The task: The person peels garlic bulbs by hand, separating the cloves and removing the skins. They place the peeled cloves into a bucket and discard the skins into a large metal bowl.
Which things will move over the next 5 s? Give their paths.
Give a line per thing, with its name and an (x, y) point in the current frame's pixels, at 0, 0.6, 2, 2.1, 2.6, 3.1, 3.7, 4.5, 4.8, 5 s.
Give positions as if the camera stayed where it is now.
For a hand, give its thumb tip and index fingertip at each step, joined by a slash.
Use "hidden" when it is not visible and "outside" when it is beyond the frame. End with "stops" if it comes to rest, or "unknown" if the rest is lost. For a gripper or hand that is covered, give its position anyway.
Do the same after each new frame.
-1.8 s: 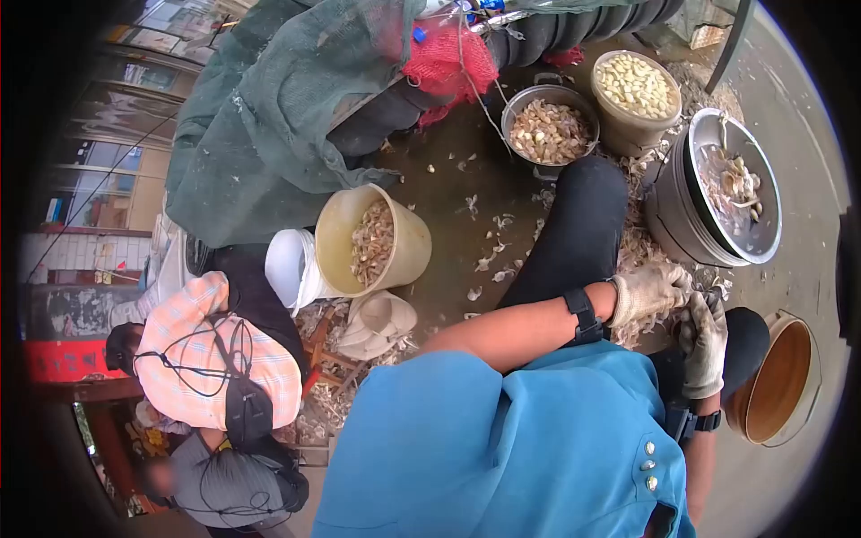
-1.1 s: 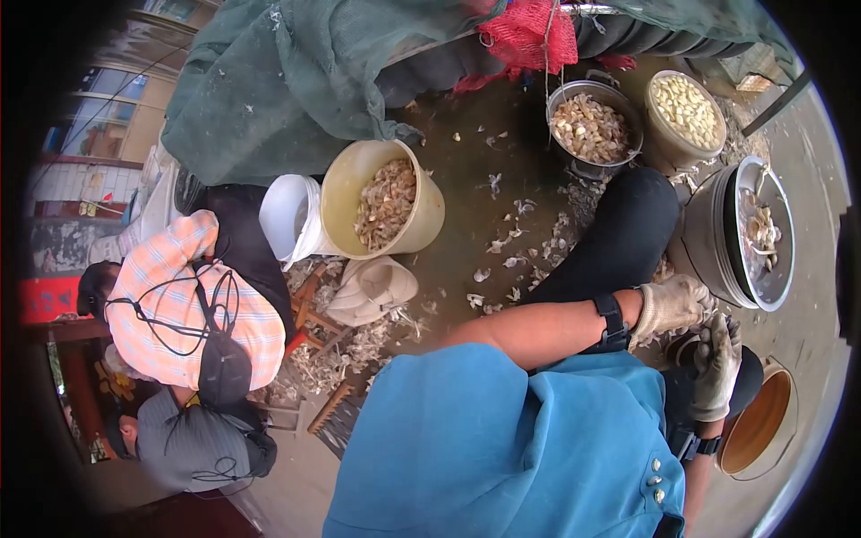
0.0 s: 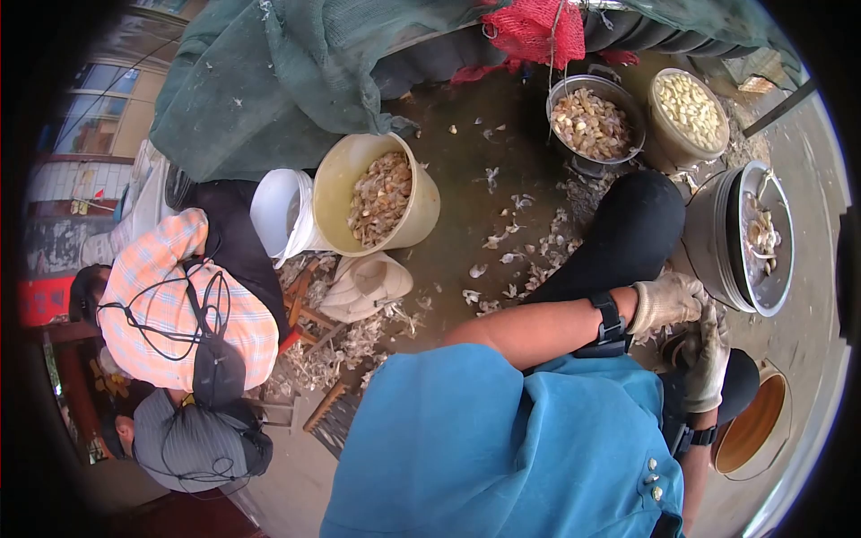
small dark peeling knife: hidden (733, 328) (717, 342) (717, 342) (734, 351) (716, 353) stops
garlic clove: hidden (713, 305) hidden hidden (731, 333) (719, 340) stops
left hand: (689, 324)/(691, 324) (710, 296)/(711, 314) (734, 306)/(734, 319) (736, 318)/(737, 321) (726, 346)/(725, 341) (717, 336)/(722, 331) (712, 336)/(722, 336) (707, 338)/(721, 337) (710, 339)/(725, 339) (715, 331)/(728, 326)
right hand: (711, 313)/(701, 303) (744, 334)/(731, 328) (707, 342)/(712, 325) (708, 342)/(712, 327) (726, 351)/(732, 334) (726, 363)/(708, 353) (729, 364)/(706, 355) (728, 359)/(707, 356) (728, 358)/(710, 356) (731, 358)/(716, 362)

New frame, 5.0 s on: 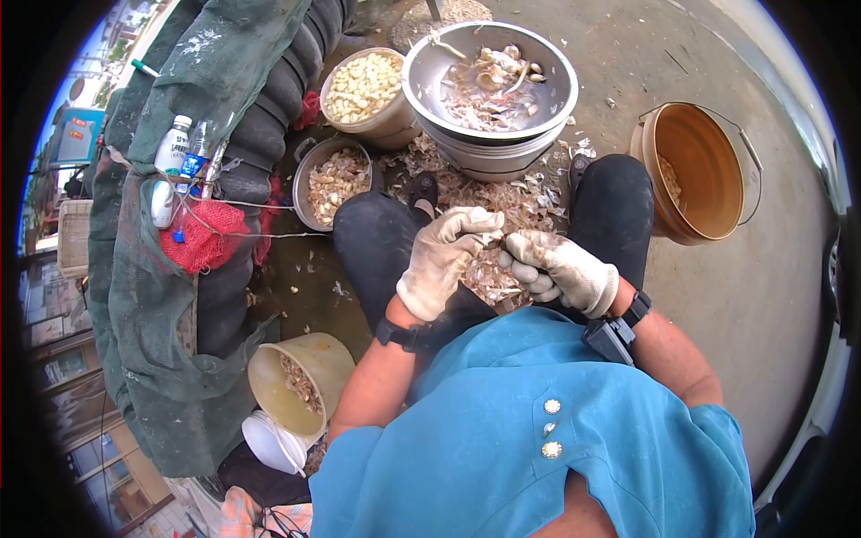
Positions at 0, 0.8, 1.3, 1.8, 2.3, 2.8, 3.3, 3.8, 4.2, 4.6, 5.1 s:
left hand: (480, 240)/(490, 216) (475, 228)/(491, 215) (477, 235)/(490, 220) (483, 238)/(494, 225) (473, 241)/(488, 224) (463, 230)/(480, 221) (473, 239)/(490, 229) (464, 228)/(488, 228) (474, 242)/(494, 230) (465, 228)/(492, 225) (503, 253)/(509, 221)
right hand: (515, 239)/(505, 262) (499, 251)/(491, 247) (497, 264)/(494, 259) (512, 244)/(494, 256) (506, 245)/(490, 264) (506, 253)/(505, 268) (509, 253)/(503, 270) (504, 252)/(490, 251) (502, 258)/(486, 245) (499, 268)/(480, 254) (505, 233)/(498, 241)

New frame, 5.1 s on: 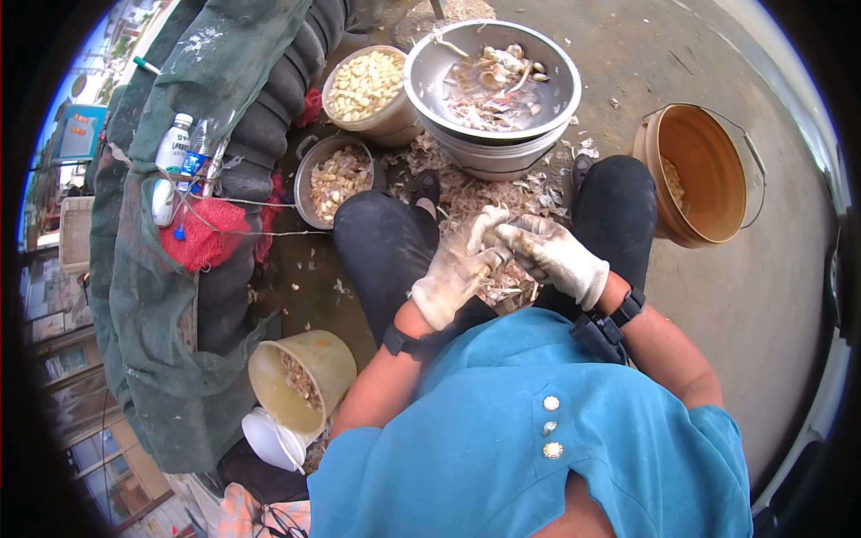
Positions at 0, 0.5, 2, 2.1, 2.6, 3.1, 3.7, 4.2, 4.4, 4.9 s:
small dark peeling knife: hidden hidden (463, 114) (462, 117) (465, 117) (464, 122) (482, 126) (488, 69) (484, 64) (482, 64)
pink-skinned garlic clove: hidden hidden hidden hidden hidden hidden hidden (479, 87) (472, 80) (463, 77)
left hand: (503, 255)/(510, 222) (509, 253)/(520, 210) (510, 175)/(520, 184) (512, 174)/(522, 180) (519, 166)/(522, 175) (508, 157)/(518, 156) (506, 143)/(516, 146) (442, 84)/(450, 83) (462, 86)/(473, 79) (462, 88)/(465, 71)
right hand: (505, 235)/(498, 243) (514, 229)/(509, 234) (461, 121)/(464, 112) (463, 125)/(464, 117) (465, 126)/(468, 118) (471, 127)/(469, 124) (486, 135)/(489, 128) (483, 74)/(482, 89) (480, 70)/(470, 81) (467, 67)/(472, 81)

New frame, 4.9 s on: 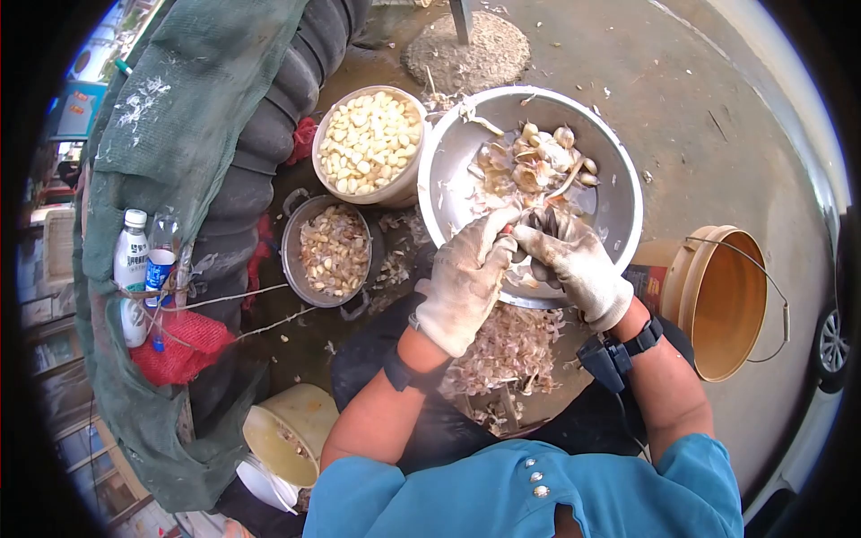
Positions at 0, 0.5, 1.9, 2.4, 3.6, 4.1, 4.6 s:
small dark peeling knife: (541, 222) (511, 239) (520, 233) (519, 246) (523, 235) (528, 230) (545, 215)
left hand: (504, 247)/(511, 214) (488, 252)/(496, 219) (496, 236)/(502, 227) (500, 249)/(509, 238) (498, 236)/(507, 232) (500, 232)/(503, 226) (492, 221)/(502, 226)
right hand: (521, 231)/(520, 241) (522, 259)/(512, 231) (530, 262)/(515, 251) (532, 262)/(516, 247) (520, 266)/(508, 248) (518, 255)/(521, 245) (525, 229)/(521, 229)

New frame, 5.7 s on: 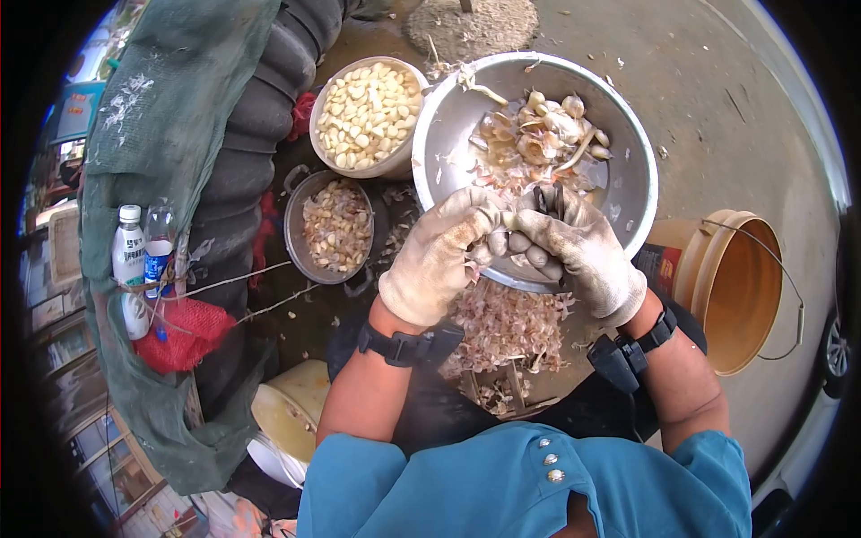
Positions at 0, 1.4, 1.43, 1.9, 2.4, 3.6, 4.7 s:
pink-skinned garlic clove: (507, 215) (553, 219) (554, 224) hidden hidden hidden hidden
partial garlic bulb with stem: (478, 256) (471, 272) (469, 272) (460, 272) (489, 337) (520, 445) (530, 426)
left hand: (479, 215)/(498, 222) (480, 286)/(461, 263) (484, 283)/(464, 258) (479, 269)/(462, 238) (488, 297)/(467, 309) (520, 485)/(536, 422) (530, 425)/(543, 400)
right hand: (524, 216)/(520, 216) (564, 191)/(550, 214) (564, 194)/(550, 218) (510, 290)/(517, 301) (556, 350)/(535, 350) (553, 432)/(530, 450) (694, 430)/(688, 398)

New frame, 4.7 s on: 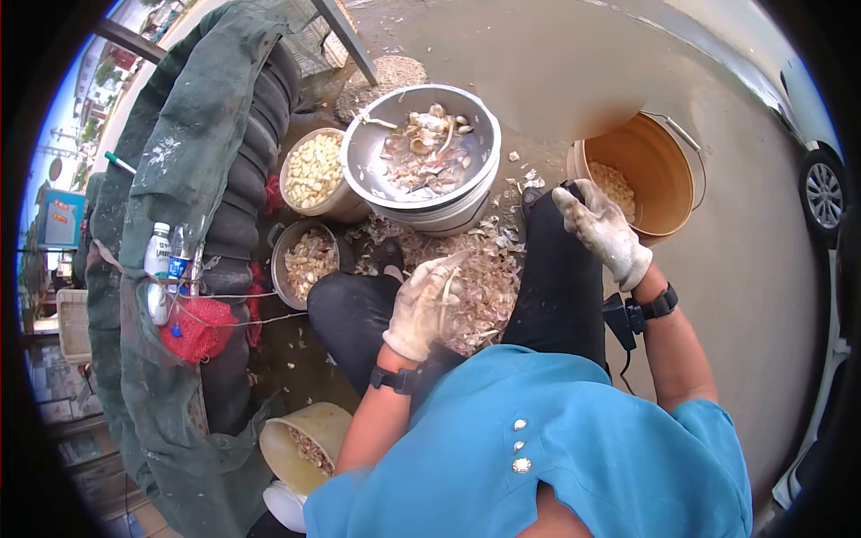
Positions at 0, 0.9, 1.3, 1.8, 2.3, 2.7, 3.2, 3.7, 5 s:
partial garlic bulb with stem: (451, 284) (447, 286) (447, 286) (446, 294) (436, 288) (447, 289) (442, 300) (440, 298) (439, 292)
left hand: (443, 273)/(453, 262) (446, 287)/(455, 276) (447, 283)/(451, 276) (440, 283)/(450, 285) (421, 267)/(450, 275) (439, 277)/(447, 284) (438, 297)/(444, 296) (419, 295)/(448, 287) (419, 284)/(440, 268)
right hand: (560, 196)/(562, 201) (477, 291)/(469, 278) (470, 293)/(462, 281) (462, 301)/(456, 298) (472, 290)/(471, 290) (466, 302)/(462, 284) (468, 305)/(462, 295) (460, 289)/(457, 277) (452, 301)/(443, 292)

